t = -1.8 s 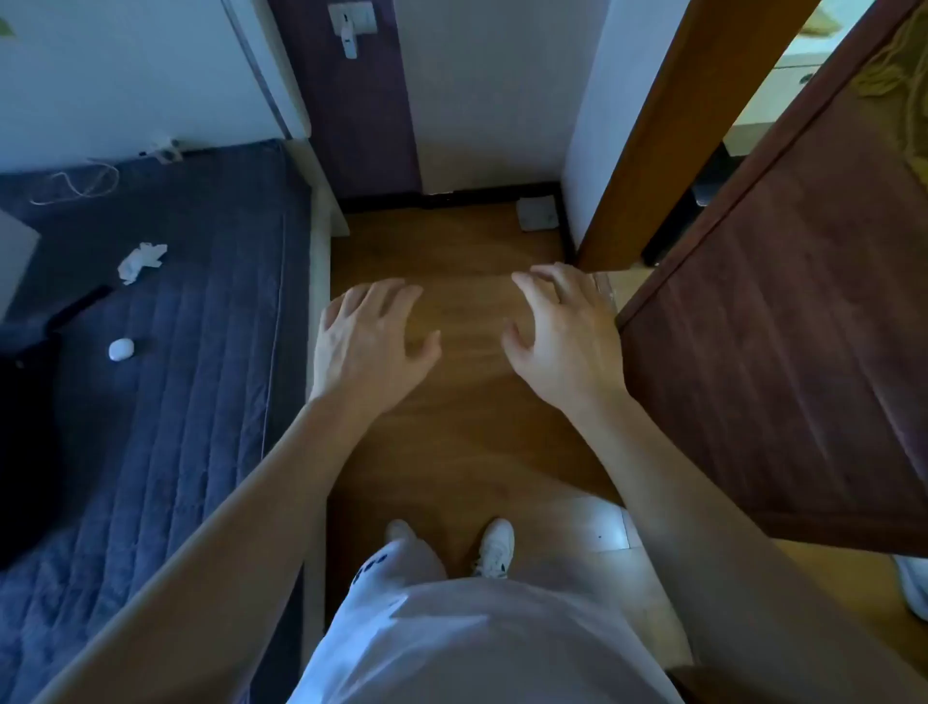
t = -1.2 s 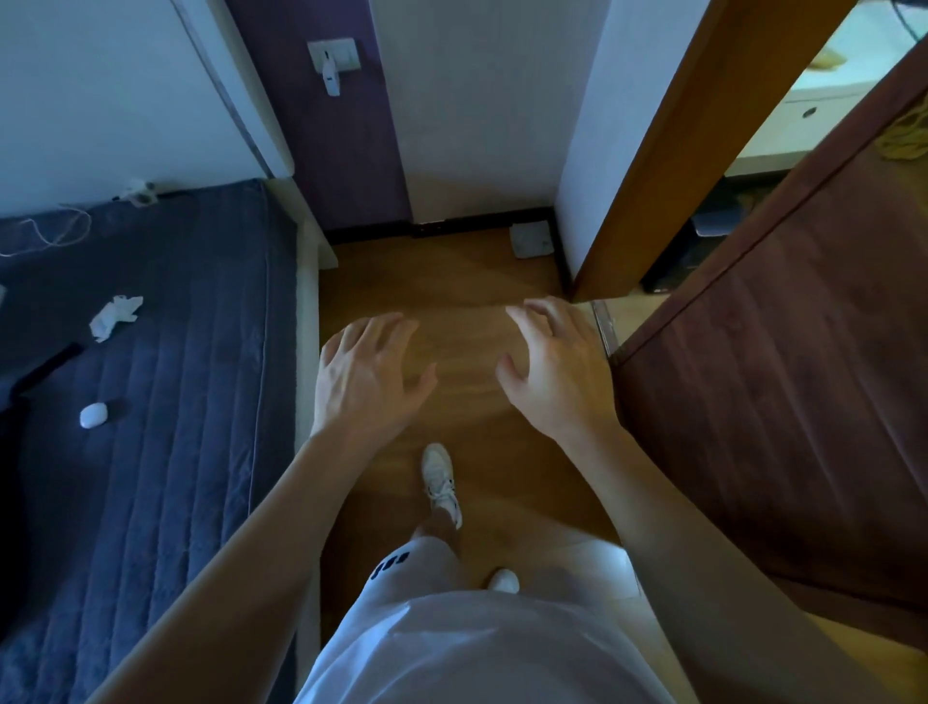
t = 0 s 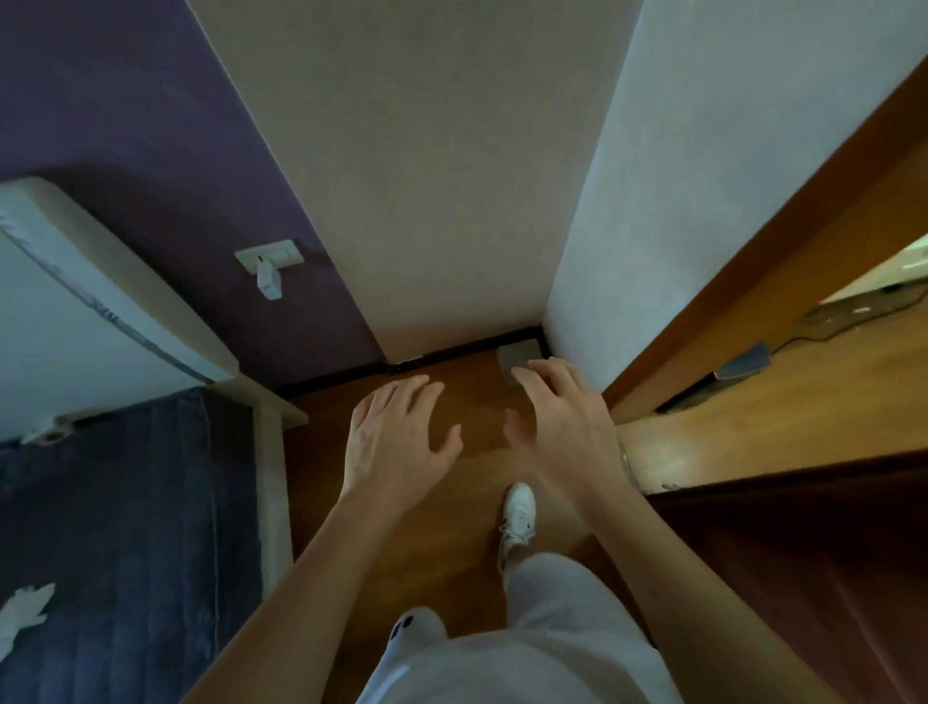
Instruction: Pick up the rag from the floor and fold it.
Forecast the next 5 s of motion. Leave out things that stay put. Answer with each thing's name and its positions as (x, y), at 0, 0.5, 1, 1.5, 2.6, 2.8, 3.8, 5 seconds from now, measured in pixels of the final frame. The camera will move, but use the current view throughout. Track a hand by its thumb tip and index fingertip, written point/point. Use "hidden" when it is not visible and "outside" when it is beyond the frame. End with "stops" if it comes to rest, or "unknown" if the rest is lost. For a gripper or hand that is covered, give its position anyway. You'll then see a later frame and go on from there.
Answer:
gray cloth rag: (518, 359) (518, 359) (518, 359) (518, 359) (501, 390) (500, 391) (494, 398) (496, 401)
left hand: (454, 423)/(433, 382) (469, 316)/(446, 293) (473, 353)/(463, 334) (501, 403)/(500, 393) (480, 409)/(484, 400) (481, 404)/(482, 402) (478, 389)/(477, 385) (483, 422)/(492, 401)
right hand: (516, 414)/(523, 377) (535, 298)/(538, 272) (513, 345)/(516, 327) (517, 400)/(521, 385) (496, 421)/(495, 403) (505, 417)/(507, 397) (507, 390)/(515, 389) (496, 421)/(497, 403)

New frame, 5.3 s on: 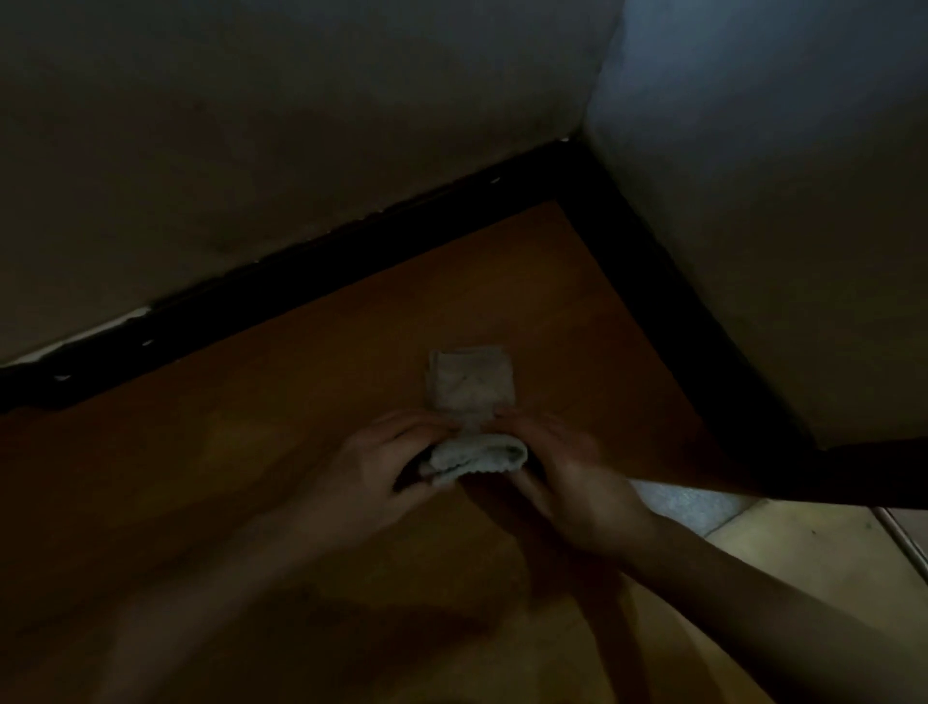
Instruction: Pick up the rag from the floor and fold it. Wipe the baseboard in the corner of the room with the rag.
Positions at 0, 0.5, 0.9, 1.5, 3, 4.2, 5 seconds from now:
gray cloth rag: (476, 414) (473, 396) (469, 404) (360, 380) (74, 396) (127, 376) (282, 309)
left hand: (456, 484)/(458, 437) (448, 388)/(425, 377) (447, 392)/(424, 379) (259, 481)/(256, 454) (226, 548)/(191, 494) stops
right hand: (496, 460)/(485, 429) (474, 380)/(495, 353) (450, 410)/(481, 374) (352, 390)/(349, 360) (49, 406)/(106, 394) (110, 385)/(153, 374) (267, 323)/(292, 321)

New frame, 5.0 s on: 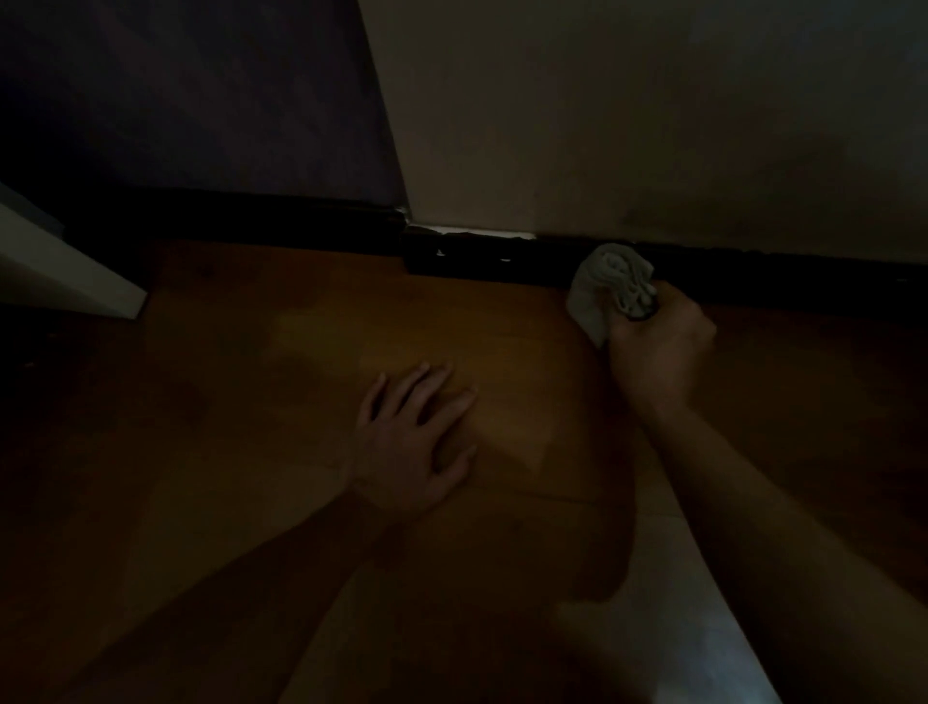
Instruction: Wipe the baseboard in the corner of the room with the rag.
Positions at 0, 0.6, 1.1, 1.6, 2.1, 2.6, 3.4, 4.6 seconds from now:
gray cloth rag: (609, 289) (595, 290) (530, 283) (679, 297) (688, 299) (575, 286) (686, 298) (661, 294)
left hand: (470, 446)/(469, 388) (495, 441)/(483, 385) (493, 439)/(483, 384) (539, 436)/(533, 381) (546, 437)/(541, 388) (546, 438)/(543, 388) (590, 436)/(591, 381) (605, 440)/(603, 391)
right hand: (611, 296)/(623, 304) (599, 292)/(612, 307) (537, 289)/(550, 294) (684, 299)/(693, 310) (694, 304)/(700, 313) (581, 293)/(594, 297) (689, 305)/(701, 309) (663, 302)/(677, 305)

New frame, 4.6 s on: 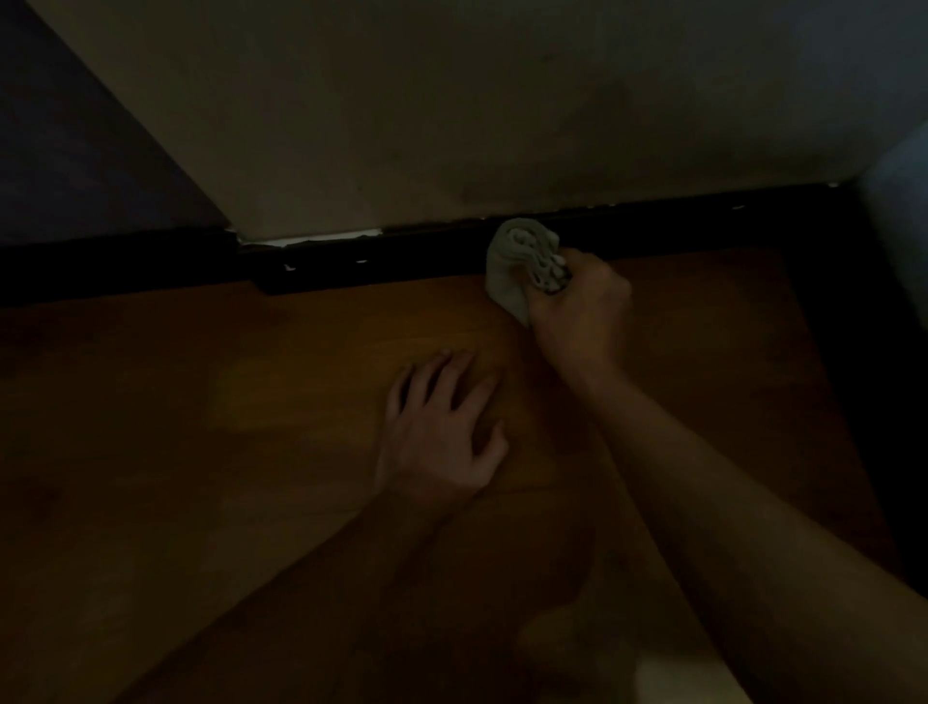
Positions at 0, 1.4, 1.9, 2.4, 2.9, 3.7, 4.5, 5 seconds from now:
gray cloth rag: (523, 266) (697, 252) (649, 255) (621, 257) (760, 245) (635, 258) (734, 247) (748, 243)
left hand: (498, 424)/(492, 375) (547, 414)/(534, 365) (548, 416)/(535, 365) (562, 407)/(552, 352) (567, 405)/(560, 360) stops
right hand: (525, 274)/(542, 273) (703, 253)/(716, 255) (656, 262)/(664, 263) (625, 261)/(639, 269) (767, 249)/(768, 258) (637, 267)/(646, 269) (746, 250)/(756, 255) (754, 250)/(753, 259)

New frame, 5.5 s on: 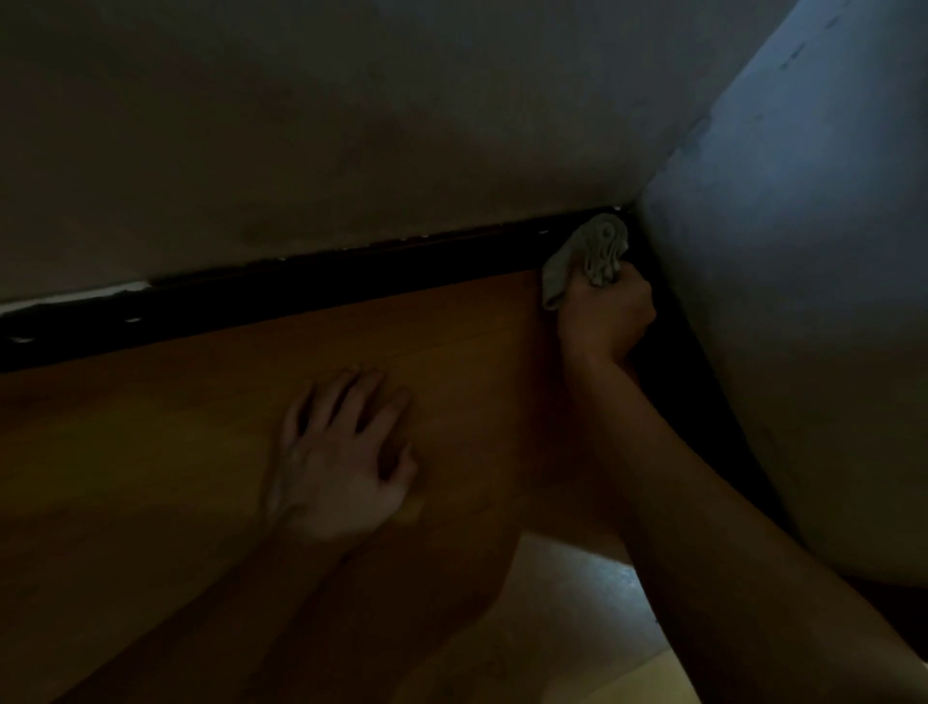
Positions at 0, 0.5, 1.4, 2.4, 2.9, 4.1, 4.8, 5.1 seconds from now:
gray cloth rag: (584, 257) (596, 252) (578, 308) (613, 272) (643, 344) (623, 301) (676, 421) (661, 387)
left hand: (405, 452)/(400, 403) (417, 469)/(420, 386) (430, 427)/(457, 377) (427, 426)/(458, 375) (427, 423)/(458, 375) (428, 421)/(461, 373) (434, 430)/(471, 383) (442, 429)/(478, 380)
right hand: (595, 262)/(591, 271) (600, 262)/(595, 270) (564, 311)/(583, 302) (617, 277)/(614, 299) (645, 340)/(641, 369) (634, 299)/(632, 326) (694, 419)/(682, 451) (673, 386)/(667, 414)

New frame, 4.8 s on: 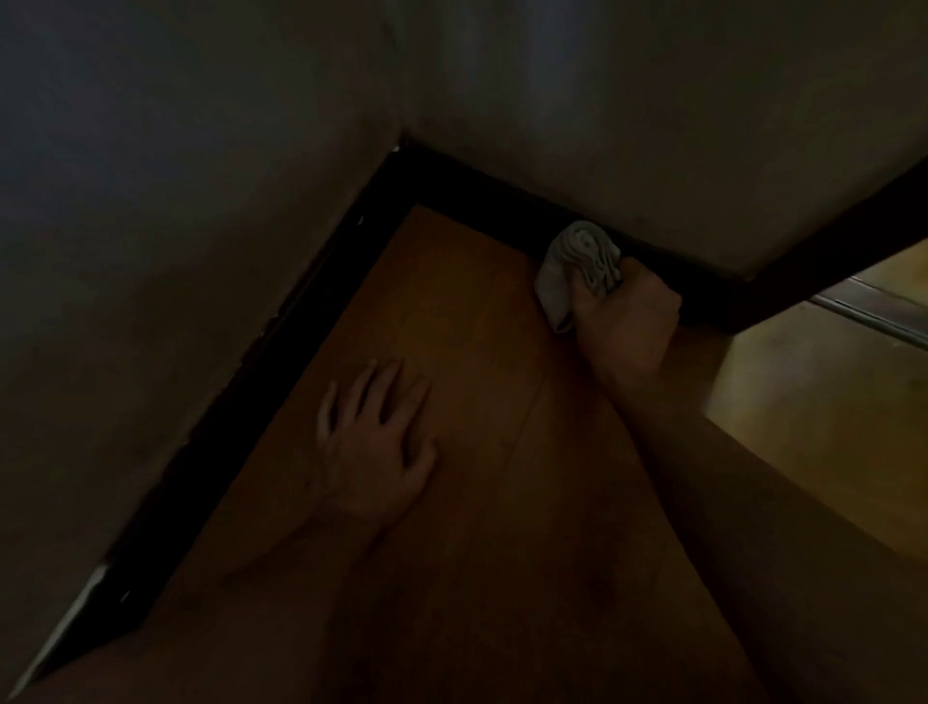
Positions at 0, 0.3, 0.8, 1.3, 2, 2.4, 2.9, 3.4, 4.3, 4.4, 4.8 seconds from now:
gray cloth rag: (576, 270) (545, 254) (538, 251) (492, 232) (603, 286) (591, 277) (553, 259) (558, 261) (628, 296) (613, 288) (570, 268)
left hand: (425, 438)/(419, 379) (430, 433)/(422, 372) (430, 436)/(421, 373) (430, 436)/(424, 375) (431, 435)/(422, 374) (430, 436)/(424, 374) (430, 436)/(421, 375) (431, 437)/(424, 377) (472, 435)/(462, 376) stops
right hand: (584, 258)/(598, 285) (552, 248)/(566, 269) (544, 240)/(555, 269) (498, 222)/(512, 251) (615, 271)/(629, 305) (600, 262)/(607, 299) (554, 245)/(567, 280) (560, 252)/(579, 287) (636, 285)/(646, 322) (620, 282)/(636, 315) (575, 260)/(595, 289)

